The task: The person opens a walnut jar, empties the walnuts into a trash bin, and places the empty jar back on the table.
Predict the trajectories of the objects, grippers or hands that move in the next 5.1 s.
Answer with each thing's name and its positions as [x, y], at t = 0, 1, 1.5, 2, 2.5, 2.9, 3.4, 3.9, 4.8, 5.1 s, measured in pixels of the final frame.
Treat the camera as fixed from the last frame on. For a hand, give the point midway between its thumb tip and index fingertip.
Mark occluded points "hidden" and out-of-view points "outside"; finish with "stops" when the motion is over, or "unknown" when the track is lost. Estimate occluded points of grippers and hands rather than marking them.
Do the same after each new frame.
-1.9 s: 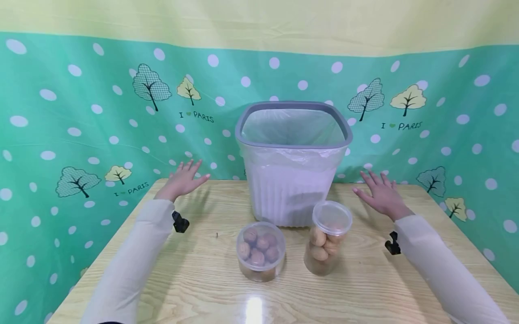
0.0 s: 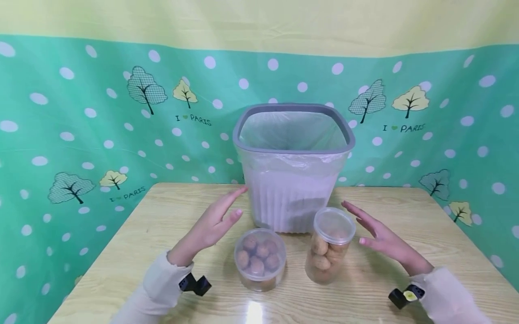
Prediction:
tall clear jar of walnuts: [328, 249] [328, 249] [328, 249] [327, 252] [328, 252] [325, 249] [322, 239] [316, 227] [308, 225] [306, 225]
clear plastic jar lid: [335, 224] [335, 224] [335, 224] [334, 225] [334, 226] [328, 223] [315, 212] [296, 204] [273, 207] [271, 208]
left hand: [241, 199] [310, 224] [326, 223] [336, 223] [337, 227] [331, 224] [316, 211] [298, 204] [282, 206] [280, 206]
right hand: [350, 221] [339, 237] [333, 245] [323, 255] [320, 258] [315, 264] [318, 249] [317, 241] [310, 236] [309, 239]

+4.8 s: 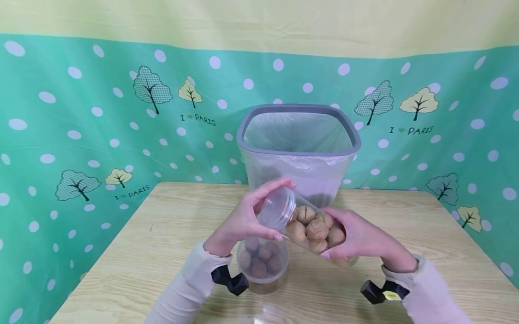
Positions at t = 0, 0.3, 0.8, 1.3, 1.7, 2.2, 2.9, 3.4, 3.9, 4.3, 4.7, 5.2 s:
tall clear jar of walnuts: [311, 228] [309, 228] [307, 228] [308, 229] [308, 228] [308, 229] [305, 222] [304, 221] [305, 224] [307, 230] [306, 235] [304, 235]
clear plastic jar lid: [277, 209] [275, 209] [274, 208] [275, 209] [275, 208] [276, 209] [275, 203] [272, 203] [273, 208] [276, 216] [274, 224] [271, 225]
left hand: [285, 208] [283, 208] [283, 207] [284, 209] [284, 208] [284, 210] [283, 203] [280, 198] [275, 203] [275, 223] [271, 227] [267, 227]
right hand: [314, 239] [312, 242] [309, 242] [309, 242] [309, 243] [309, 243] [308, 237] [308, 233] [310, 238] [314, 243] [312, 248] [308, 249]

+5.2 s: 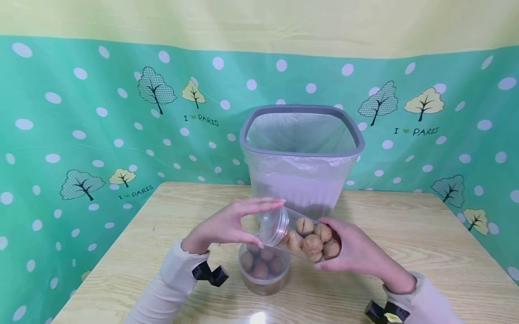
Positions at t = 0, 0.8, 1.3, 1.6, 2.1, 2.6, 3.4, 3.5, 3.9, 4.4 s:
left hand: [269, 228] [269, 222] [271, 219] [272, 220] [270, 212] [269, 227] [270, 228] [270, 228] [271, 225] [272, 222]

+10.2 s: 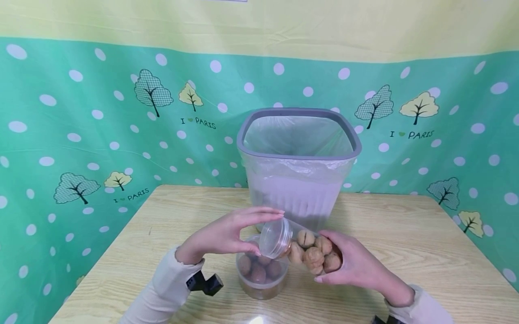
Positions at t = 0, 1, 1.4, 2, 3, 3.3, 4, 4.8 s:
clear plastic jar lid: [275, 238] [276, 233] [277, 230] [275, 227] [272, 232] [272, 232] [271, 228] [260, 222]
left hand: [269, 238] [268, 236] [270, 232] [269, 228] [270, 236] [269, 237] [268, 227] [257, 221]

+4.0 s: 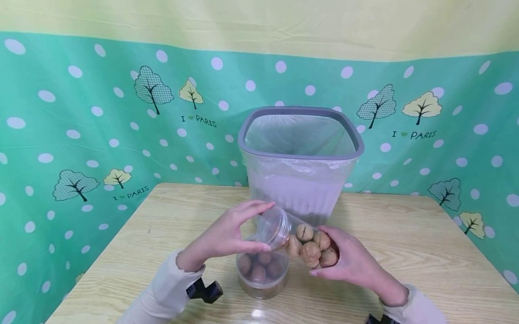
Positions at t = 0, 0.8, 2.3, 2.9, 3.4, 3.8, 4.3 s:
tall clear jar of walnuts: [306, 242] [306, 240] [312, 241] [317, 238] [323, 232] [329, 228] [345, 218]
clear plastic jar lid: [272, 228] [261, 222] [223, 221] [214, 229] [209, 232] stops
left hand: [269, 227] [258, 220] [218, 222] [208, 226] [206, 230] [205, 231] [207, 215]
right hand: [308, 255] [309, 253] [319, 252] [325, 251] [332, 244] [339, 240] [352, 232]

